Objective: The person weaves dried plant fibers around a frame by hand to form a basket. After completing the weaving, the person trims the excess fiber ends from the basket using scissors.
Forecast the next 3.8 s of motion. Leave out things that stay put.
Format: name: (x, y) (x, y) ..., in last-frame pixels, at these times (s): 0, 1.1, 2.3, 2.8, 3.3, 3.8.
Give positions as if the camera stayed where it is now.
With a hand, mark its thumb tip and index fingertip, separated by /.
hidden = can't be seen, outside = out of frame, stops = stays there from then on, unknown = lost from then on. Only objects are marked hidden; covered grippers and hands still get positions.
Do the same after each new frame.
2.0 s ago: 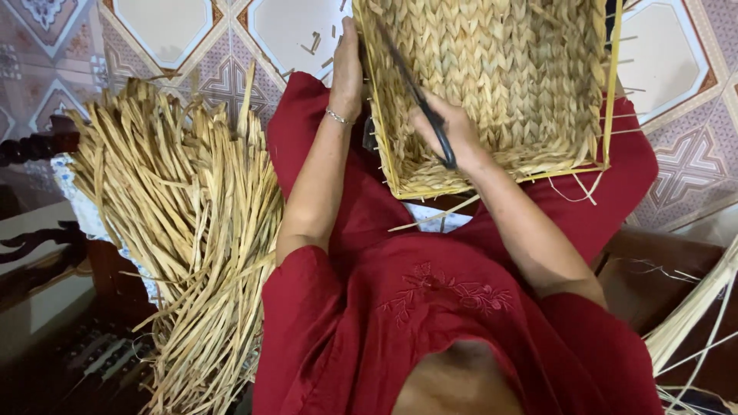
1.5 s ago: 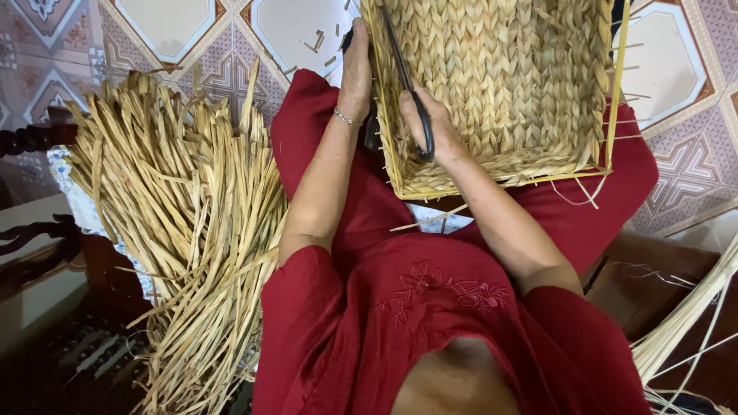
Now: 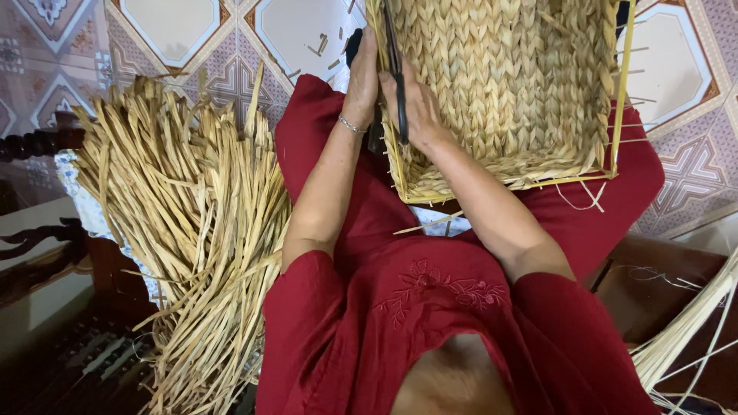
large black scissors: (398, 75) (405, 75) (426, 81) (410, 77) (393, 50) (427, 56)
left hand: (365, 33)/(386, 28) (359, 28)/(387, 25) (379, 1)/outside (371, 22)/outside (357, 7)/(375, 3) (372, 3)/outside
right hand: (385, 73)/(396, 50) (391, 105)/(420, 54) (410, 97)/(428, 65) (399, 105)/(421, 61) (380, 70)/(399, 31) (409, 65)/(412, 63)

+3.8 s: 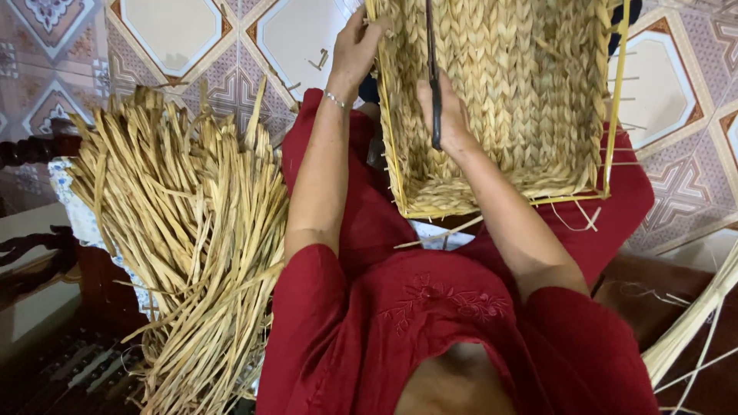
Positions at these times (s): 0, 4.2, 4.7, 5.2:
woven rectangular fiber basket: (496, 98) hidden (462, 120) (462, 120)
large black scissors: (434, 71) (532, 132) (561, 130) (560, 126)
short dried fiber end: (547, 47) hidden hidden (544, 76)
right hand: (416, 80)/(419, 77) (531, 120)/(510, 149) (569, 118)/(548, 145) (566, 113)/(545, 144)

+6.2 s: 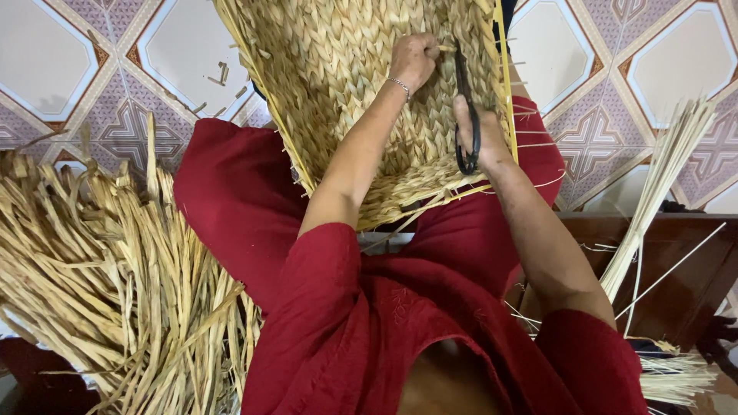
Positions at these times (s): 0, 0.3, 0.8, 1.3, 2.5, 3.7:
large black scissors: (464, 101) (462, 104) (464, 107) (462, 105) (448, 54) (448, 62)
short dried fiber end: (445, 47) (444, 51) (440, 49) (421, 35) hidden hidden
left hand: (428, 52)/(435, 52) (425, 55)/(433, 55) (429, 52)/(433, 51) (412, 42)/(421, 40) outside outside/(424, 5)
right hand: (458, 95)/(455, 122) (458, 101)/(457, 127) (457, 101)/(457, 122) (458, 98)/(454, 130) (443, 49)/(438, 78) (443, 60)/(441, 89)

